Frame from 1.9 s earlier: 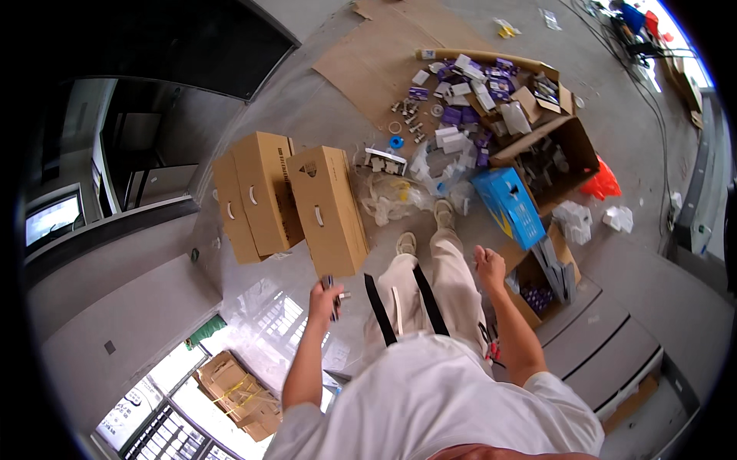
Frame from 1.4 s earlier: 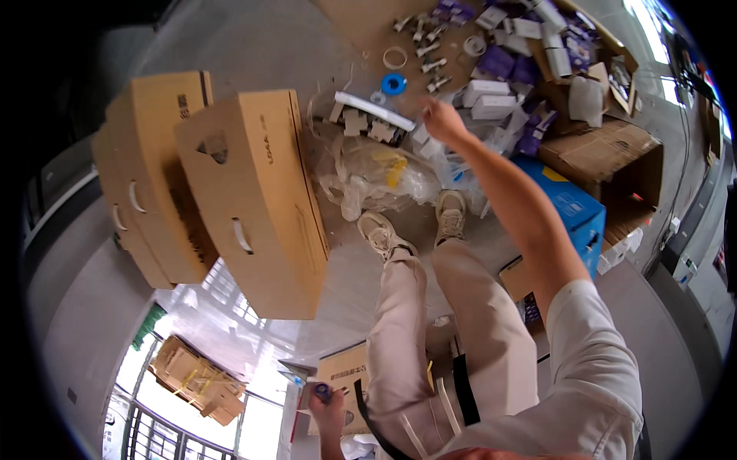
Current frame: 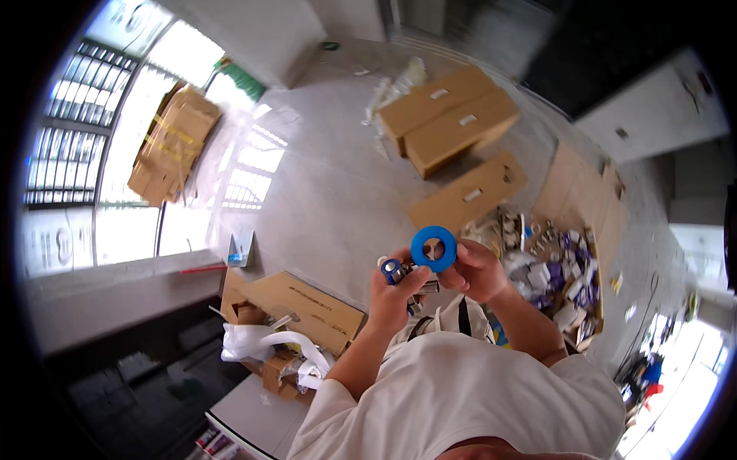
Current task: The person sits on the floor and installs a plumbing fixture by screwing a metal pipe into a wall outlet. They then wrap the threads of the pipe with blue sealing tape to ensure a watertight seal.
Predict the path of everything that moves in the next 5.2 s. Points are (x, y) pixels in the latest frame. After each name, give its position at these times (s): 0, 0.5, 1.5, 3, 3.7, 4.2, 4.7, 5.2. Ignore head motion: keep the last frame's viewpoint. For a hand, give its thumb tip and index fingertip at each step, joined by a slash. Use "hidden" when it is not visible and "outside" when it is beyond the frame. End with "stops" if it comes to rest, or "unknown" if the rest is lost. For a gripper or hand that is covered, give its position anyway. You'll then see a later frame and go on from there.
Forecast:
blue spool of white sealing tape: (434, 248) (251, 170) (128, 124) (88, 193) (86, 218) stops
metal faucet valve with blue cap: (396, 274) (247, 203) (130, 152) (95, 203) (92, 216) stops
left hand: (424, 268)/(421, 247) (253, 184)/(238, 174) (134, 138)/(134, 140) (95, 194)/(95, 196) (92, 211)/(92, 212) (91, 214)/(92, 218) stops
right hand: (464, 239)/(439, 255) (270, 191)/(253, 173) (132, 129)/(124, 130) (92, 194)/(87, 199) (89, 213)/(85, 222) stops

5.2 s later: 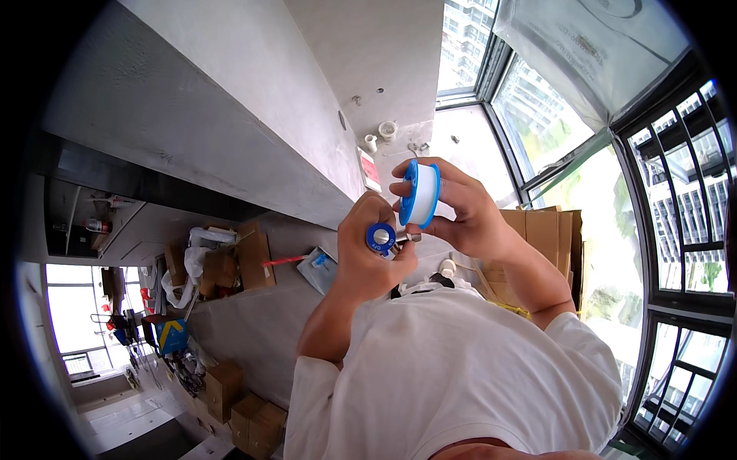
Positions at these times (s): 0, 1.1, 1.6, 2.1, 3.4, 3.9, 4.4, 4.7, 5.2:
blue spool of white sealing tape: (420, 194) (425, 202) (378, 140) (381, 179) (394, 202) (398, 158) (387, 195) (425, 214) (407, 149)
metal faucet valve with blue cap: (386, 239) (339, 193) (368, 234) (352, 248) (332, 224) (373, 243) (354, 267) (336, 209) (379, 269)
left hand: (411, 241)/(385, 231) (358, 189)/(351, 177) (390, 227)/(387, 210) (376, 224)/(369, 211) (358, 207)/(346, 195) (390, 233)/(391, 222) (380, 241)/(374, 229) (359, 201)/(351, 187) (399, 253)/(406, 242)
right hand: (413, 226)/(398, 193) (426, 232)/(426, 211) (400, 169)/(394, 151) (386, 208)/(388, 199) (394, 235)/(396, 218) (424, 182)/(415, 173) (392, 222)/(391, 214) (420, 243)/(426, 227) (408, 190)/(413, 168)

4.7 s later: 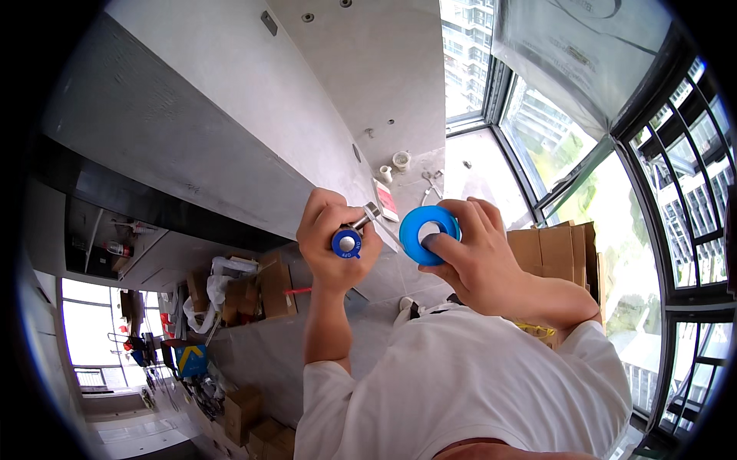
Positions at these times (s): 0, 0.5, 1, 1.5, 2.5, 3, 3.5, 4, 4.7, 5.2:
blue spool of white sealing tape: (430, 235) (409, 178) (423, 234) (398, 177) (431, 222) (400, 212) (435, 249) (400, 184) (436, 251) (401, 215)
metal faucet valve with blue cap: (350, 235) (389, 286) (340, 231) (376, 282) (383, 267) (381, 312) (355, 246) (378, 309) (354, 255) (378, 304)
left hand: (371, 227)/(362, 215) (408, 272)/(412, 260) (365, 220)/(354, 208) (396, 266)/(398, 256) (395, 255)/(394, 246) (410, 290)/(406, 281) (373, 237)/(363, 226) (402, 287)/(403, 279) (371, 243)/(361, 233) (395, 284)/(395, 275)
right hand: (426, 261)/(431, 247) (413, 214)/(416, 195) (418, 265)/(424, 251) (409, 213)/(407, 193) (440, 249)/(439, 234) (405, 243)/(407, 226) (428, 282)/(435, 263) (403, 228)/(406, 202) (434, 281)/(436, 264) (420, 236)/(424, 230)

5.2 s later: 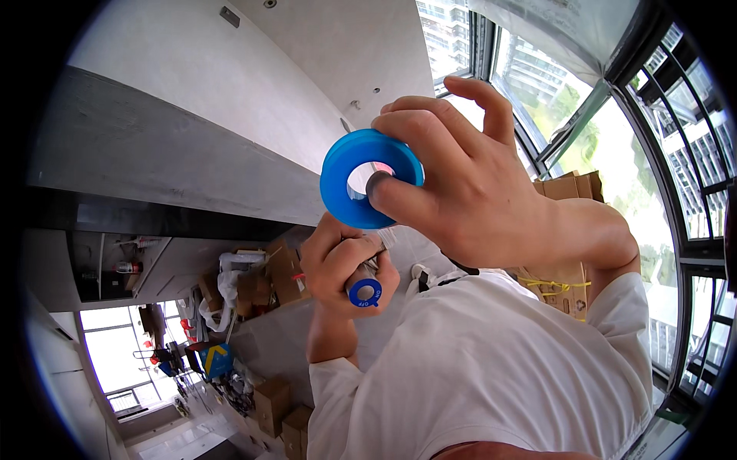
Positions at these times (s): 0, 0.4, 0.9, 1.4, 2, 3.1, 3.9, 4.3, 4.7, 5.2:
blue spool of white sealing tape: (371, 178) (374, 228) (335, 178) (343, 174) (412, 237) (337, 161) (425, 229) (399, 242) (352, 222) (346, 192)
metal faucet valve with blue cap: (365, 278) (326, 266) (349, 280) (357, 322) (338, 264) (364, 308) (340, 281) (321, 297) (342, 324) (355, 315)
left hand: (383, 254)/(378, 245) (363, 237)/(336, 237) (376, 254)/(363, 245) (401, 287)/(381, 283) (347, 230)/(335, 225) (383, 261)/(382, 264) (354, 234)/(347, 236) (351, 251)/(334, 253) (364, 262)/(356, 272) (388, 286)/(386, 298)
right hand: (398, 199)/(397, 192) (389, 229)/(404, 239) (372, 193)/(373, 194) (361, 222)/(359, 192) (415, 271)/(418, 251) (370, 205)/(364, 180) (429, 262)/(434, 243) (425, 261)/(432, 256) (389, 245)/(393, 235) (365, 242)/(362, 210)

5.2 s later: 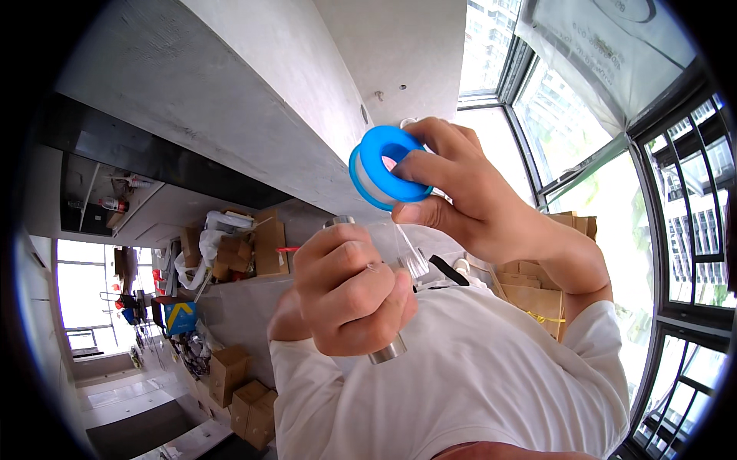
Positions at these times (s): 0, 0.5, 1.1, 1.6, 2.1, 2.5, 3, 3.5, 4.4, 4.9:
blue spool of white sealing tape: (389, 168) (458, 234) (404, 155) (467, 223) (400, 169) (432, 227) (414, 160) (430, 228) (401, 196) (441, 209)
metal faucet valve with blue cap: (371, 294) (350, 246) (387, 282) (368, 244) (381, 277) (375, 252) (387, 275) (367, 245) (371, 254) (365, 249)
left hand: (407, 272)/(412, 281) (369, 202)/(364, 203) (419, 276)/(417, 293) (388, 208)/(383, 211) (409, 268)/(410, 281) (402, 220)/(392, 227) (417, 269)/(414, 283) (397, 217)/(381, 225) (401, 242)/(398, 260) (395, 239)/(393, 255)
right hand: (397, 222)/(399, 191) (443, 274)/(458, 251) (404, 210)/(401, 180) (456, 259)/(468, 240) (407, 214)/(405, 188) (432, 270)/(435, 247) (421, 206)/(421, 180) (426, 269)/(430, 244) (406, 226)/(400, 210) (444, 240)/(456, 225)

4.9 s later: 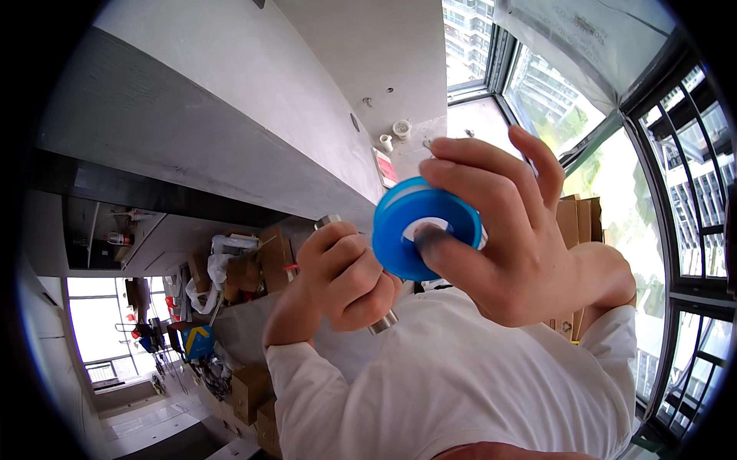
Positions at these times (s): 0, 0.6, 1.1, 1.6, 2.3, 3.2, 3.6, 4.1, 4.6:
blue spool of white sealing tape: (426, 229) (385, 241) (436, 235) (381, 219) (433, 235) (424, 260) (424, 252) (381, 220) (435, 246)
metal faucet valve with blue cap: (357, 274) (358, 295) (349, 272) (363, 296) (355, 284) (339, 275) (360, 275) (374, 304) (348, 240)
left hand: (387, 259)/(384, 278) (390, 281)/(380, 303) (377, 255)/(374, 276) (403, 290)/(390, 312) (381, 268)/(379, 288) (367, 253)/(362, 274) (386, 268)/(379, 279) (406, 293)/(396, 317) (361, 214)/(350, 221)
right hand: (433, 259)/(441, 246) (398, 275)/(391, 257) (442, 258)/(451, 250) (394, 254)/(390, 234) (441, 260)/(451, 250) (424, 298)/(427, 274) (434, 274)/(443, 270) (393, 252)/(387, 233) (433, 287)/(438, 265)

